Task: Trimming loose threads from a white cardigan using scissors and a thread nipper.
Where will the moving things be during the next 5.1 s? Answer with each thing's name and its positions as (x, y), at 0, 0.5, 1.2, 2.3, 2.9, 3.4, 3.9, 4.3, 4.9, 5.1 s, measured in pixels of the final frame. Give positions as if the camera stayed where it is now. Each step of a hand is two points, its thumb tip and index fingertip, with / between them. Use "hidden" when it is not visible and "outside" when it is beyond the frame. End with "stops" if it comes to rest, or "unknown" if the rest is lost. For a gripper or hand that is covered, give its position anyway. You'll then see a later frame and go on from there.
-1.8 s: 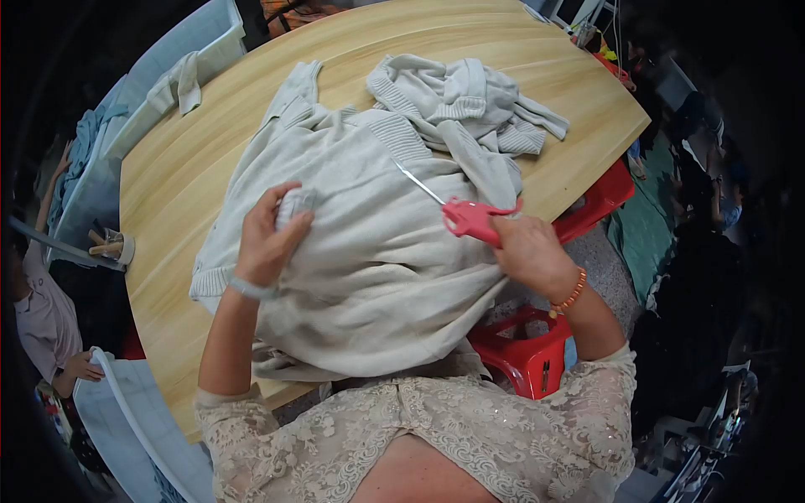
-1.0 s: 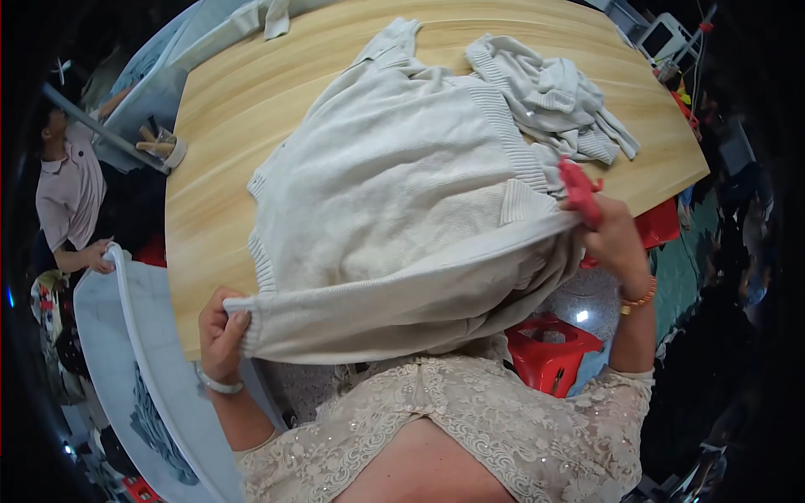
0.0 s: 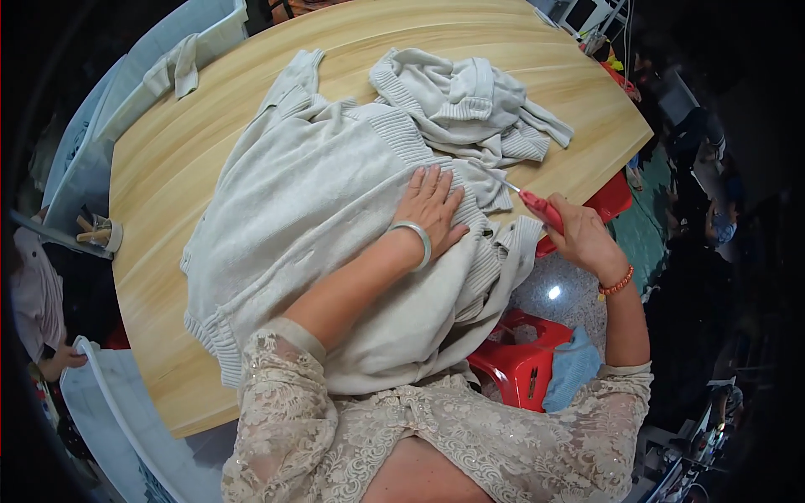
red air blow gun with metal nozzle: (538, 207) (450, 237) (430, 274) (317, 373) (408, 212) (390, 102) (237, 114) (338, 49) (520, 235) (433, 340)
white buttoned cardigan: (346, 239) (344, 236) (328, 248) (334, 256) (329, 250) (297, 235) (305, 244) (304, 242) (331, 277) (330, 271)
left hand: (466, 227)/(460, 188) (464, 222)/(466, 187) (482, 230)/(479, 198) (245, 361)/(219, 334) (197, 251)/(188, 247) (285, 341)/(292, 328) (303, 349)/(306, 337) (239, 348)/(238, 340) (268, 365)/(265, 355) (269, 363)/(265, 357)
right hand: (548, 224)/(554, 207) (476, 255)/(472, 232) (456, 286)/(447, 267) (350, 364)/(345, 350) (401, 232)/(427, 228) (384, 122)/(402, 134) (253, 152)/(265, 135) (347, 69)/(356, 69) (523, 242)/(528, 226) (454, 346)/(435, 331)

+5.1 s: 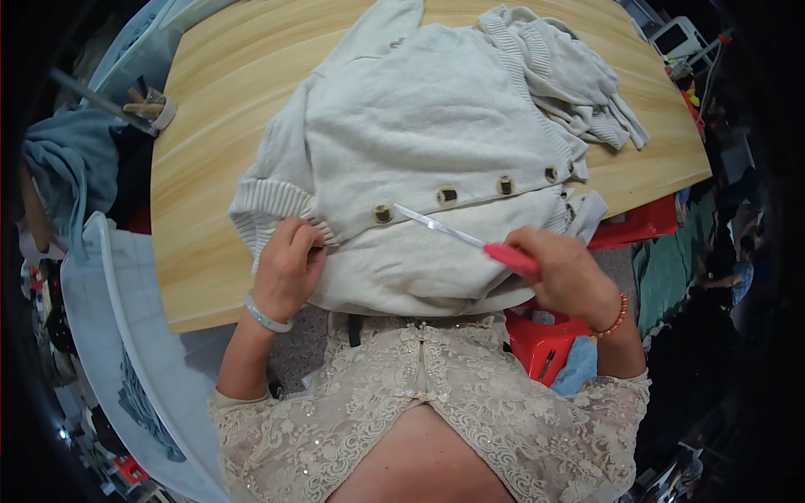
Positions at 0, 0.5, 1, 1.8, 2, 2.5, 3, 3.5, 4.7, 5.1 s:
red air blow gun with metal nozzle: (507, 257) (493, 269) (507, 270) (576, 254) (567, 262) (577, 262) (567, 285) (392, 315) (408, 298) (408, 298)
white buttoned cardigan: (415, 163) (421, 153) (440, 153) (472, 140) (475, 137) (478, 145) (470, 147) (460, 147) (459, 148) (466, 142)
small black thread nipper: (547, 363) (547, 363) (547, 363) (547, 363) (547, 363) (547, 363) (547, 363) (547, 363) (578, 323) (563, 215)
left hand: (315, 248)/(317, 238) (356, 238)/(357, 213) (400, 215)/(408, 195) (505, 180)/(521, 164) (494, 185)/(498, 170) (454, 130)/(457, 134) (487, 176)/(489, 164) (463, 172)/(460, 168) (471, 168)/(471, 167) (485, 178)/(485, 176)
right hand: (524, 269)/(513, 246) (505, 279)/(498, 253) (526, 283)/(521, 261) (585, 263)/(588, 241) (579, 275)/(583, 257) (584, 271)/(587, 253) (576, 296)/(578, 273) (407, 334)/(388, 307) (575, 321)/(570, 319) (545, 233)/(555, 216)

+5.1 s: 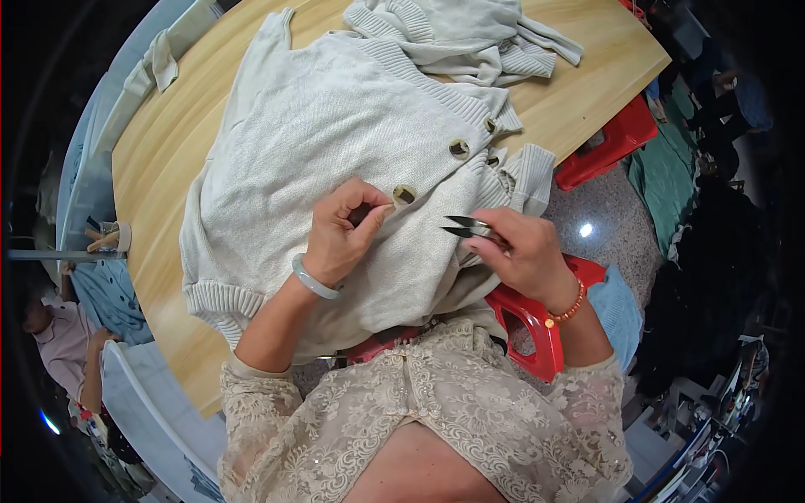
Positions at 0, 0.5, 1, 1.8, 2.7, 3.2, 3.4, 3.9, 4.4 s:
white buttoned cardigan: (352, 182) (354, 178) (376, 150) (386, 147) (385, 143) (392, 162) (392, 162) (392, 162) (311, 229)
small black thread nipper: (473, 228) (406, 189) (547, 135) (540, 139) (523, 102) (526, 116) (588, 165) (571, 286) (503, 308)
left hand: (386, 211)/(384, 209) (382, 216)/(382, 213) (427, 218)/(432, 207) (441, 148)/(447, 144) (433, 141)/(432, 140) (461, 171)/(460, 172) (468, 336)/(454, 315) (337, 300)/(336, 295) (275, 342)/(264, 338)
right hand: (471, 243)/(477, 219) (425, 210)/(440, 195) (520, 145)/(525, 159) (509, 167)/(512, 159) (473, 166)/(482, 148) (482, 160)/(491, 152) (567, 174)/(570, 168) (561, 290)/(569, 283) (522, 294)/(522, 287)

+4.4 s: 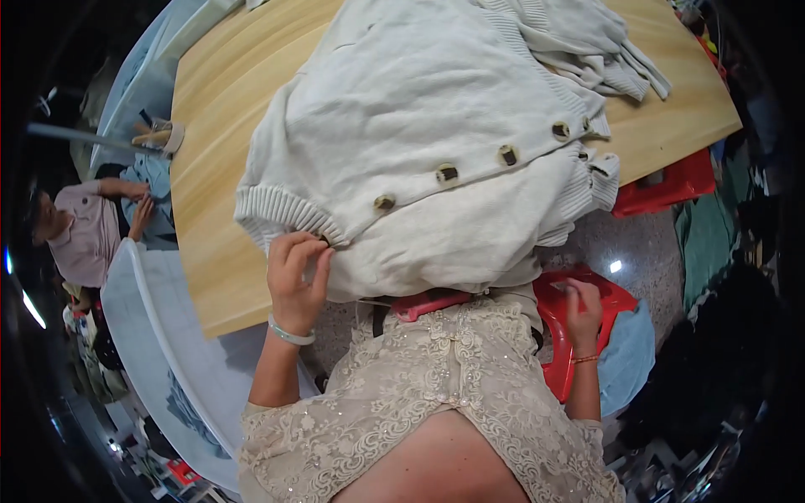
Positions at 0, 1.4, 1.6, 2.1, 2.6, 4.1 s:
red air blow gun with metal nozzle: (421, 304) (463, 317) (503, 323) (495, 275) (556, 270) (456, 286)
white buttoned cardigan: (415, 145) (426, 152) (430, 154) (432, 146) (438, 143) (430, 144)
small black thread nipper: (562, 288) (587, 359) stops
left hand: (327, 253)/(319, 244) (388, 225)/(380, 197) (401, 211)/(395, 188) (381, 188)/(387, 182) (445, 168)/(456, 149) (436, 164)/(442, 144)
right hand: (570, 289)/(571, 281) (490, 331)/(481, 300) (526, 329)/(515, 304) (507, 288)/(503, 264) (559, 284)/(558, 256) (467, 214)/(478, 195)

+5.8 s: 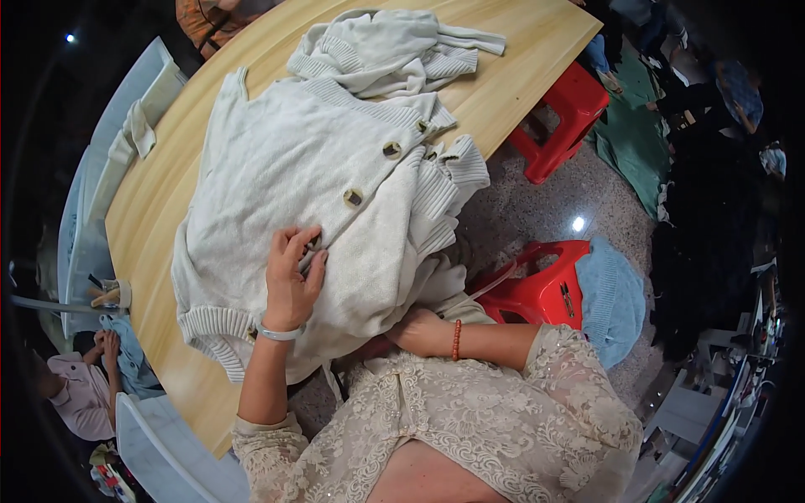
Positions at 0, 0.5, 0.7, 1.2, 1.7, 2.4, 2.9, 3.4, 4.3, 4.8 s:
red air blow gun with metal nozzle: (377, 345) (474, 269) (450, 250) (499, 199) (513, 180) (524, 150) (558, 115) (397, 131) outside (430, 94)
white buttoned cardigan: (314, 220) (307, 213) (313, 209) (315, 186) (319, 181) (339, 319) stops
white buttoned cardigan: (371, 53) (371, 53) (371, 53) (371, 53) (371, 53) (375, 50) (390, 55) (351, 92) (184, 76) (271, 200)
left hand: (320, 253)/(317, 229) (355, 209)/(357, 186) (350, 211)/(352, 198) (391, 155)/(395, 140) (417, 138)/(415, 124) (358, 45)/(350, 51) (338, 140)/(337, 116) (301, 179)/(303, 157) unknown
right hand: (395, 337)/(390, 330) (486, 277)/(473, 259) (478, 259)/(471, 238) (518, 211)/(511, 192) (526, 193)/(522, 171) (527, 155)/(527, 141) (543, 120)/(543, 116) (395, 178)/(410, 135) outside (455, 109)/(469, 105)

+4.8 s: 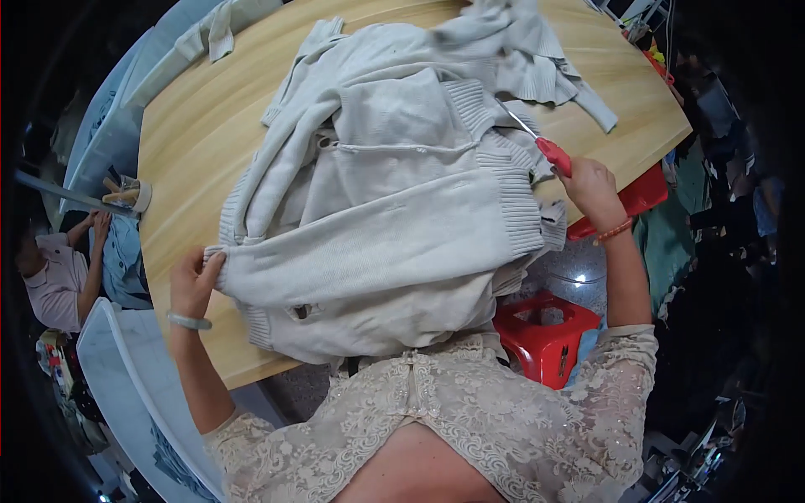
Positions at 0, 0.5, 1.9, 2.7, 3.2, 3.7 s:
red air blow gun with metal nozzle: (552, 155) (583, 217) (495, 295) (511, 105) (511, 97) (551, 84)
white buttoned cardigan: (377, 189) (390, 176) (371, 178) (365, 170) (347, 161) (378, 179)
left hand: (216, 257)/(214, 259) (502, 257)/(515, 218) (500, 254)/(514, 213) (294, 100)/(277, 108) (239, 71)/(229, 71) (353, 299)/(382, 283)
right hand: (563, 175)/(574, 177) (591, 229)/(591, 213) (512, 307)/(514, 286) (507, 114)/(521, 128) (504, 108)/(515, 120) (529, 94)/(537, 111)

